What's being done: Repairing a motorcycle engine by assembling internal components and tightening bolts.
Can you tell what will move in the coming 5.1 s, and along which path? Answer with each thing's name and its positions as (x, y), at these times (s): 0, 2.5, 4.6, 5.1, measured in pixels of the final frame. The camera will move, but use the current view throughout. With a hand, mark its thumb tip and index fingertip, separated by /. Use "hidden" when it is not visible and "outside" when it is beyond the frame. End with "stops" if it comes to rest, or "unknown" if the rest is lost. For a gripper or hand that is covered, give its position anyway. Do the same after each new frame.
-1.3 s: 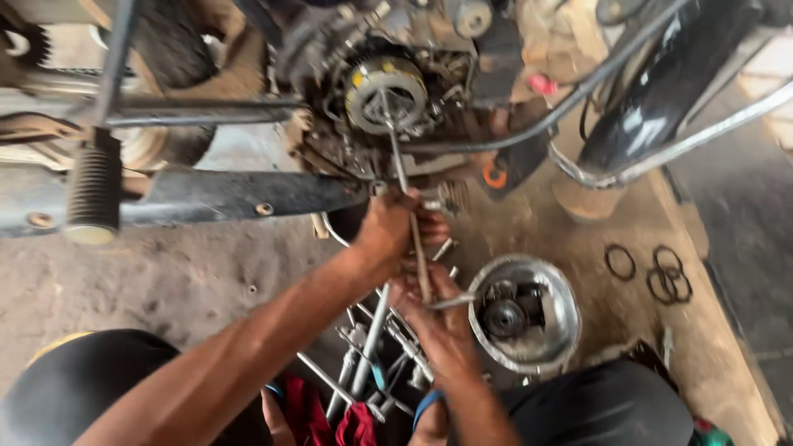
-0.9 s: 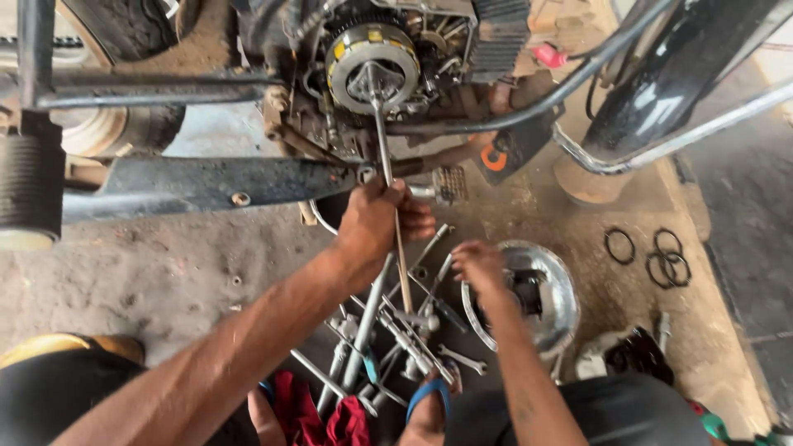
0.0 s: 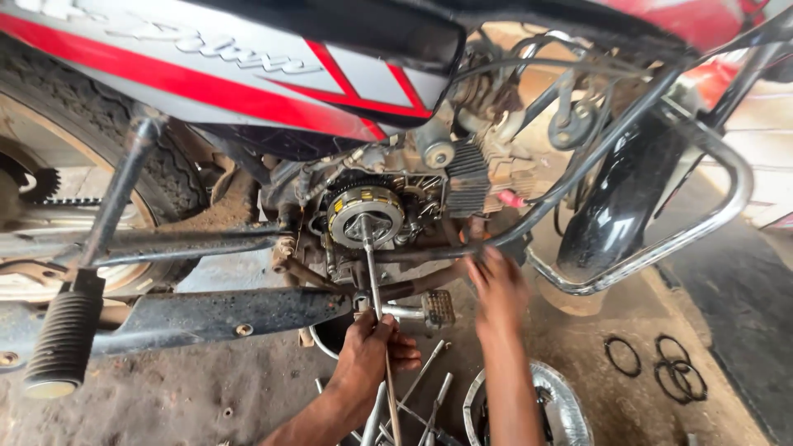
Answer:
T-handle socket wrench: (380, 325) (403, 325) (421, 342) (412, 336)
left hand: (387, 316)/(394, 326) (486, 360)/(484, 356) (432, 317)/(408, 299) (414, 327)/(407, 308)
right hand: (491, 255)/(486, 251) (420, 409)/(403, 410) (427, 402)/(415, 403) (424, 396)/(420, 388)

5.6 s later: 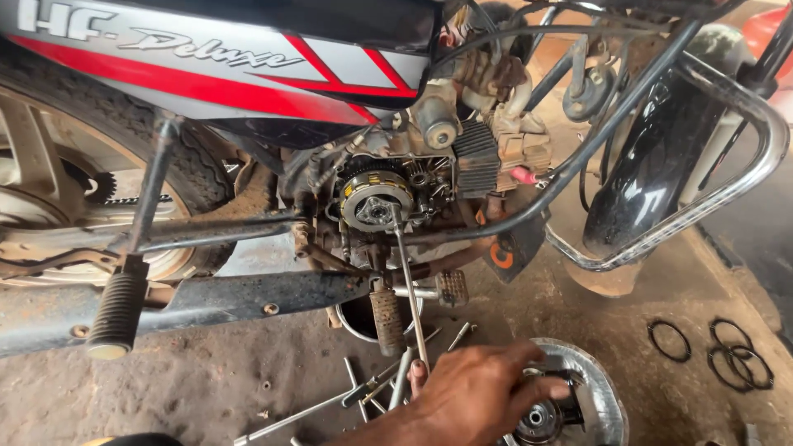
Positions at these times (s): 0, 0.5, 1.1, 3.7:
T-handle socket wrench: (414, 310) (416, 353) (382, 328) hidden
left hand: (560, 392)/(542, 361) (513, 347)/(504, 336) (386, 303)/(380, 281) (420, 168)/(426, 164)

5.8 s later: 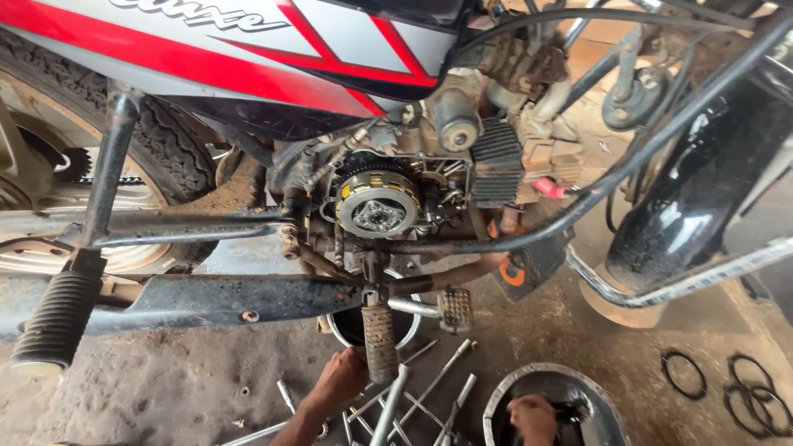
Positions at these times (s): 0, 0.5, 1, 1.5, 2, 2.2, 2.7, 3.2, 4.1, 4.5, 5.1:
black metal guard plate: hidden hidden hidden (466, 300) (369, 268) (388, 273) (424, 259) (390, 240) stops
left hand: (370, 363)/(370, 362) (346, 395)/(353, 384) (355, 297)/(355, 288) (430, 311)/(421, 301) (356, 287)/(372, 284) (379, 301)/(385, 298) (399, 286)/(385, 281) (351, 273)/(344, 276) (358, 227)/(371, 226) (361, 229)/(373, 229) (358, 229)/(366, 228)

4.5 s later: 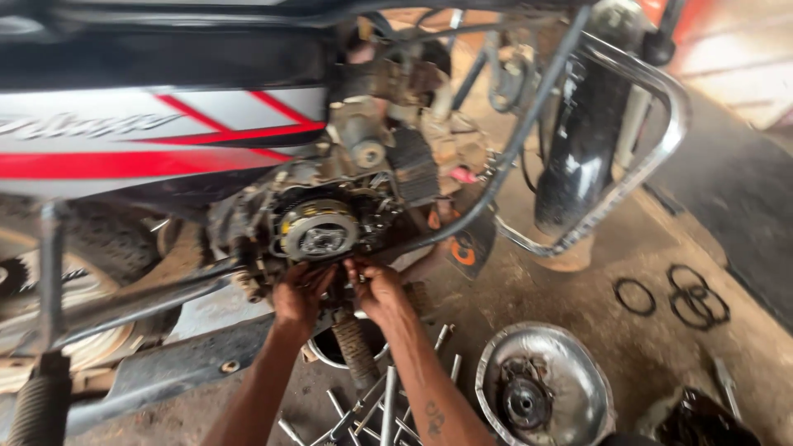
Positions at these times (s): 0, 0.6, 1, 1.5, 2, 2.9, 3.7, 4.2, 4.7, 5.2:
left hand: (301, 265)/(313, 262) (298, 267)/(306, 263) (299, 271)/(307, 268) (299, 273)/(306, 270) (301, 272)/(307, 268) (300, 271)/(310, 268) (298, 271)/(312, 273) (300, 276)/(311, 272) (300, 273)/(307, 271) (294, 273)/(295, 268)
right hand: (363, 265)/(357, 258) (360, 245)/(360, 242) (356, 243)/(363, 235) (358, 248)/(356, 253) (348, 246)/(352, 248) (349, 248)/(347, 252) (341, 249)/(361, 242) (355, 248)/(371, 242) (355, 242)/(360, 243) (351, 247)/(353, 250)

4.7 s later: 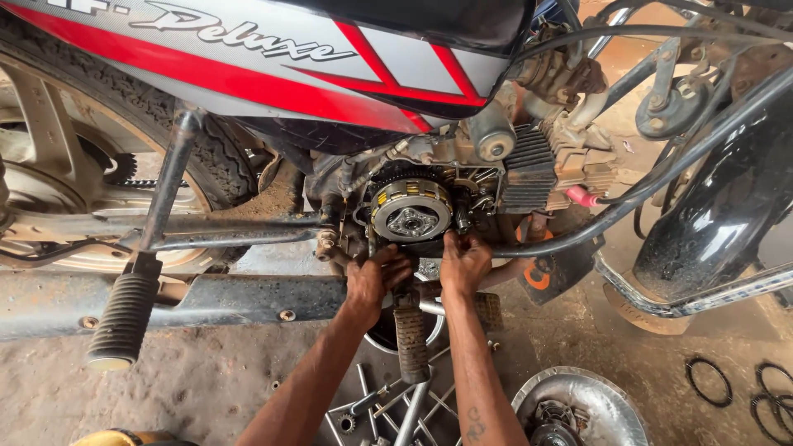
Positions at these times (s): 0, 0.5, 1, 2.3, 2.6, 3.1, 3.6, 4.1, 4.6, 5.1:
right hand: (448, 235)/(451, 237) (440, 238)/(440, 242) (439, 236)/(440, 242) (452, 240)/(448, 247) (448, 231)/(451, 231) (446, 225)/(443, 226) (447, 225)/(447, 221) (449, 226)/(442, 232) (446, 227)/(446, 225) (444, 226)/(445, 225)

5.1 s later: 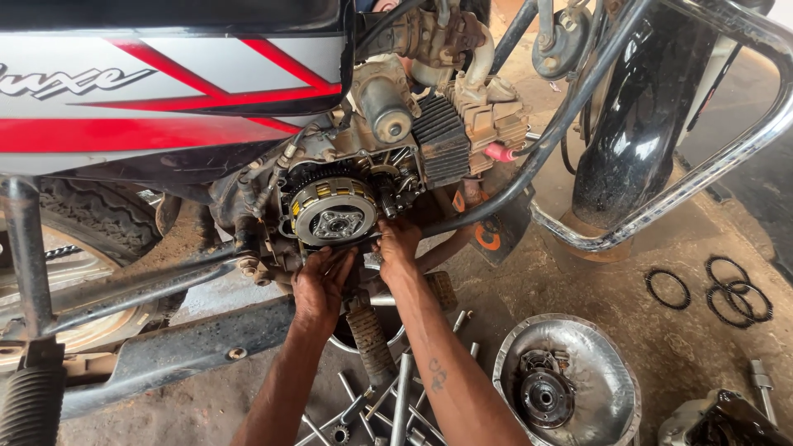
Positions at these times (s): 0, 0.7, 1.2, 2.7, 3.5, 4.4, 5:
left hand: (318, 253)/(331, 250) (321, 252)/(335, 246) (319, 252)/(334, 246) (342, 263)/(331, 240) (342, 262)/(334, 245) (344, 260)/(331, 237) (327, 269)/(318, 246)
right hand: (377, 219)/(378, 218) (378, 221)/(378, 224) (377, 219)/(382, 222) (371, 224)/(367, 217) (376, 220)/(371, 220) (362, 234)/(359, 230) (343, 233)/(344, 230)

